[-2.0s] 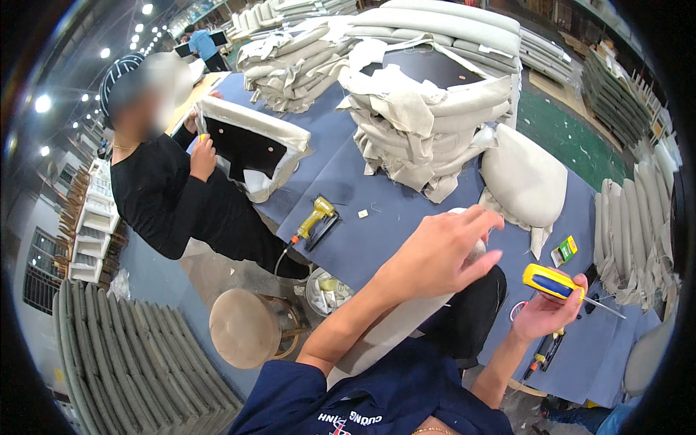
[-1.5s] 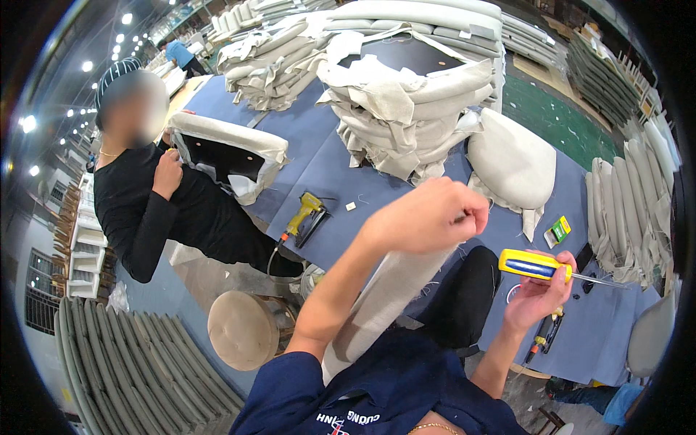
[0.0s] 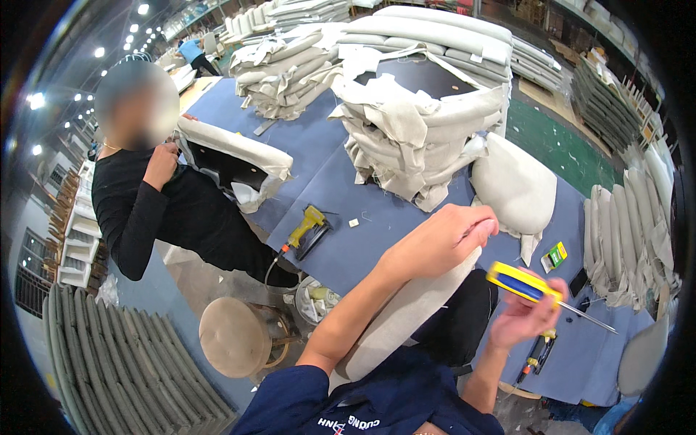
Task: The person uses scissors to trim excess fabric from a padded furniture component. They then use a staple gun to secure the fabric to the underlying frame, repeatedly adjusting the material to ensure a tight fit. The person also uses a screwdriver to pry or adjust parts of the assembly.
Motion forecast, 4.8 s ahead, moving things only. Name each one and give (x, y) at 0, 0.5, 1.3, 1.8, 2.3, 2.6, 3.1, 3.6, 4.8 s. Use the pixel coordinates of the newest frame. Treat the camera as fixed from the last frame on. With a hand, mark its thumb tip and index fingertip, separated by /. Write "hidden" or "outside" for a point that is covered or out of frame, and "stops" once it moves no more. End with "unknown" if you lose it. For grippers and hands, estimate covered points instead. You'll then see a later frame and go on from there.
yellow and blue screwdriver: (541, 293) (525, 291) (514, 304) (528, 300) (522, 297) (520, 296) (545, 294) (542, 288) (526, 291)
beige padded seat with black backing: (402, 313) (403, 312) (442, 314) (459, 307) (461, 306) (465, 309) (462, 303) (451, 308) (446, 311)
left hand: (493, 231)/(490, 237) (487, 226)/(485, 238) (473, 241)/(474, 246) (454, 229)/(467, 227) (463, 231)/(469, 231) (471, 236)/(472, 237) (479, 227)/(470, 236) (483, 220)/(470, 234) (476, 214)/(473, 238)
right hand: (556, 303)/(554, 281) (539, 296)/(538, 275) (524, 299)/(524, 285) (529, 294)/(524, 287) (523, 291)/(517, 285) (523, 292)/(517, 286) (548, 292)/(544, 285) (545, 283)/(544, 271) (529, 288)/(528, 277)

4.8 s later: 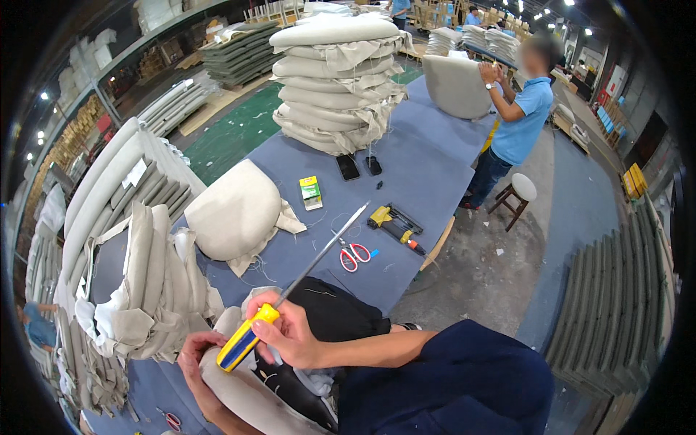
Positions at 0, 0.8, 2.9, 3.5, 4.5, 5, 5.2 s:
yellow and blue screwdriver: (272, 309) (291, 288) (344, 270) stops
yellow pneumatic staple gun: (394, 225) (394, 225) (388, 200) (284, 226) (238, 241) (231, 213) (231, 230)
beige padded seat with black backing: (272, 391) (261, 413) (236, 311) (238, 339) (237, 327) (232, 327) (222, 331)
left hand: (181, 353)/(215, 343) (267, 384)/(232, 352) (196, 294)/(172, 295) (175, 261)/(183, 271) (207, 249)/(194, 236) (217, 252)/(203, 226) (216, 252)/(201, 229)
right hand: (257, 321)/(251, 312) (306, 277)/(289, 268) (393, 230)/(399, 212) (275, 268)/(274, 253) (238, 280)/(243, 257) (244, 250)/(244, 236) (254, 253)/(254, 246)

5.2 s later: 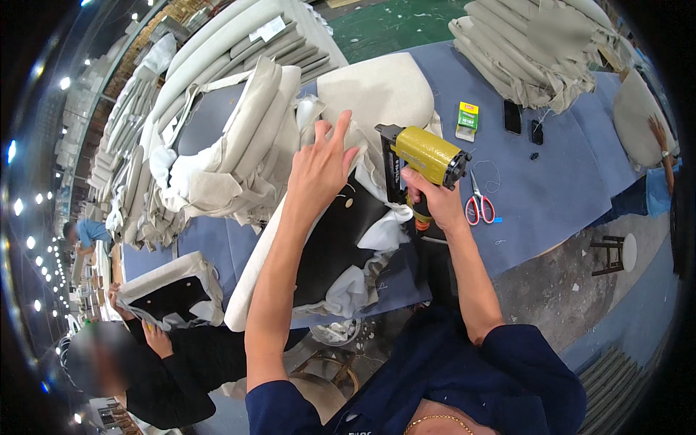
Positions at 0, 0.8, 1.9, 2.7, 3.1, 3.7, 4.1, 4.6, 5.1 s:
yellow pneumatic staple gun: (421, 163) (391, 188) (387, 183) (350, 207) (368, 201) (368, 191) (360, 211) (383, 223) (445, 196)
beige padded seat with black backing: (321, 239) (324, 244) (322, 233) (325, 245) (321, 235) (321, 235) (316, 243) (310, 242) (329, 261)
left hand: (353, 148)/(345, 115) (344, 176)/(353, 117) (336, 171)/(335, 128) (302, 181)/(301, 134) (315, 168)/(304, 143) (316, 183)/(324, 137) (311, 204)/(323, 144) (288, 191)/(294, 182) (348, 229)/(355, 178)
right hand: (402, 173)/(404, 163) (378, 209)/(386, 190) (373, 202)/(377, 187) (360, 224)/(360, 211) (368, 216)/(365, 191) (353, 209)/(361, 187) (351, 234)/(358, 212) (367, 240)/(370, 225) (460, 180)/(428, 186)

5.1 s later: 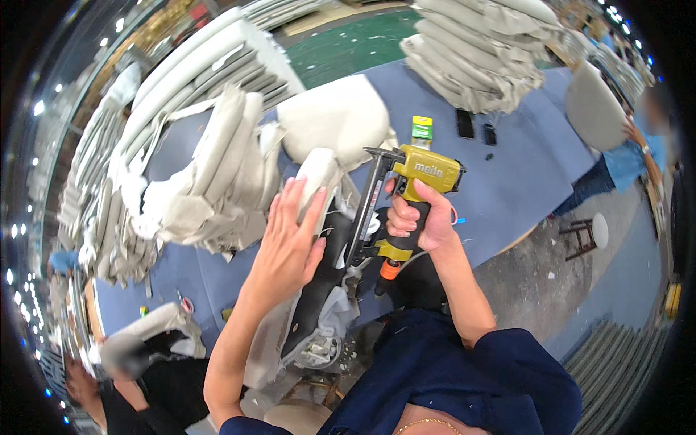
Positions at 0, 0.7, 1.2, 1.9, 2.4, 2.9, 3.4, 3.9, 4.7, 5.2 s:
yellow pneumatic staple gun: (407, 196) (482, 185) (519, 193) (500, 252) (491, 251) (489, 249) (495, 246) (492, 246) (481, 246) (499, 212)
beige padded seat with black backing: (304, 272) (327, 277) (327, 277) (303, 290) (297, 291) (297, 298) (310, 305) (306, 288) stops
strip of metal staples: hidden hidden hidden hidden hidden hidden hidden (125, 313) (223, 273) (425, 212)
left hand: (320, 236)/(323, 186) (411, 242)/(401, 211) (416, 270)/(413, 263) (327, 236)/(321, 226) (296, 244)/(292, 231) (294, 256)/(286, 234) (280, 269)/(268, 251) (176, 331)/(159, 338) (232, 272)/(204, 244) (410, 221)/(401, 203)
right hand: (419, 179)/(390, 189) (514, 182)/(486, 171) (519, 181)/(514, 173) (489, 244)/(495, 237) (491, 245)/(501, 235) (488, 242)/(496, 237) (489, 238)/(496, 234) (487, 237)/(491, 236) (479, 241)/(491, 238) (501, 216)/(487, 205)

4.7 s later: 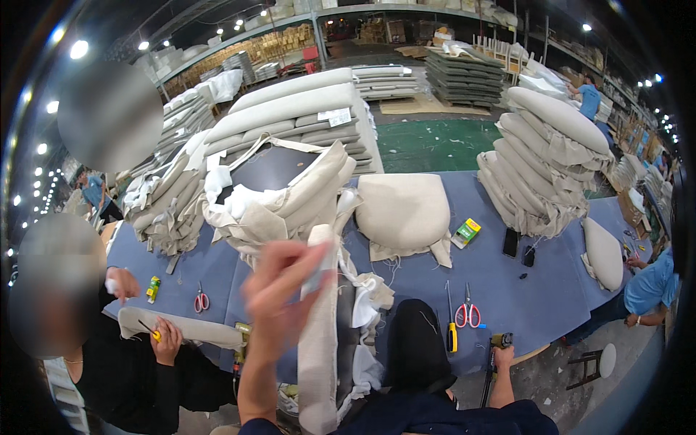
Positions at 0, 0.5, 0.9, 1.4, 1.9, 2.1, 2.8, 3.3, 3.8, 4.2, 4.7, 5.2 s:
yellow pneumatic staple gun: (496, 355) (521, 314) (508, 287) (549, 289) (496, 306) (522, 354) (471, 367) (406, 268) (391, 268) (382, 299) (385, 312) (358, 317)
beige padded seat with black backing: (328, 332) (328, 332) (328, 332) (328, 332) (328, 332) (343, 316) (345, 301) (332, 297) (340, 304) (346, 307) (344, 315) (334, 318)
strip of metal staples: (318, 272) (470, 287) (472, 278) hidden hidden hidden hidden hidden hidden hidden hidden hidden
left hand: (328, 273)/(329, 242) (457, 291)/(455, 277) (462, 283)/(461, 280) (448, 308)/(453, 294) (430, 285)/(439, 260) (344, 251)/(331, 211) (336, 240)/(330, 210) (342, 219)/(343, 232) (349, 260)/(346, 227) (340, 282)/(361, 233) (351, 300)/(370, 247) (324, 283)/(313, 263)
right hand: (495, 350)/(507, 350) (522, 318)/(513, 307) (516, 293)/(496, 283) (558, 298)/(543, 281) (474, 317)/(476, 306) (514, 360)/(527, 333) (468, 375)/(475, 357) (397, 280)/(405, 269) (382, 275)/(386, 267) (374, 309)/(375, 294) (379, 323)/(380, 311) (364, 335)/(366, 304)

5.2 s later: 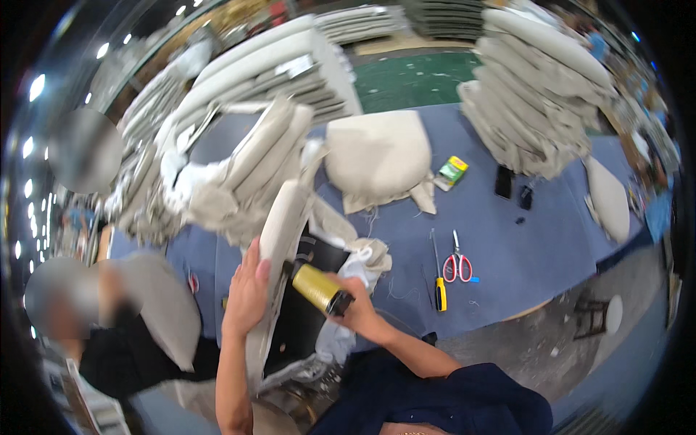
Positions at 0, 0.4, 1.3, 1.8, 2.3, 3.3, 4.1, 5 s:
yellow pneumatic staple gun: (319, 288) (319, 261) (344, 302) (292, 301) (282, 293) (292, 320) (296, 346) (290, 366)
beige padded seat with black backing: (299, 288) (287, 292) (287, 295) (276, 295) (281, 295) (275, 301) (279, 301) (280, 307)
left hand: (271, 258)/(261, 236) (267, 276)/(248, 242) (258, 272)/(268, 250) (228, 275)/(240, 270) (245, 305)/(222, 278) (227, 324)/(237, 313) (252, 346)/(228, 310) (254, 365)/(221, 336)
right hand: (328, 307)/(325, 273) (304, 282)/(304, 265) (334, 319)/(333, 300) (286, 311)/(286, 298) (277, 310)/(278, 299) (287, 332)/(283, 317) (296, 358)/(291, 346) (293, 374)/(284, 361)

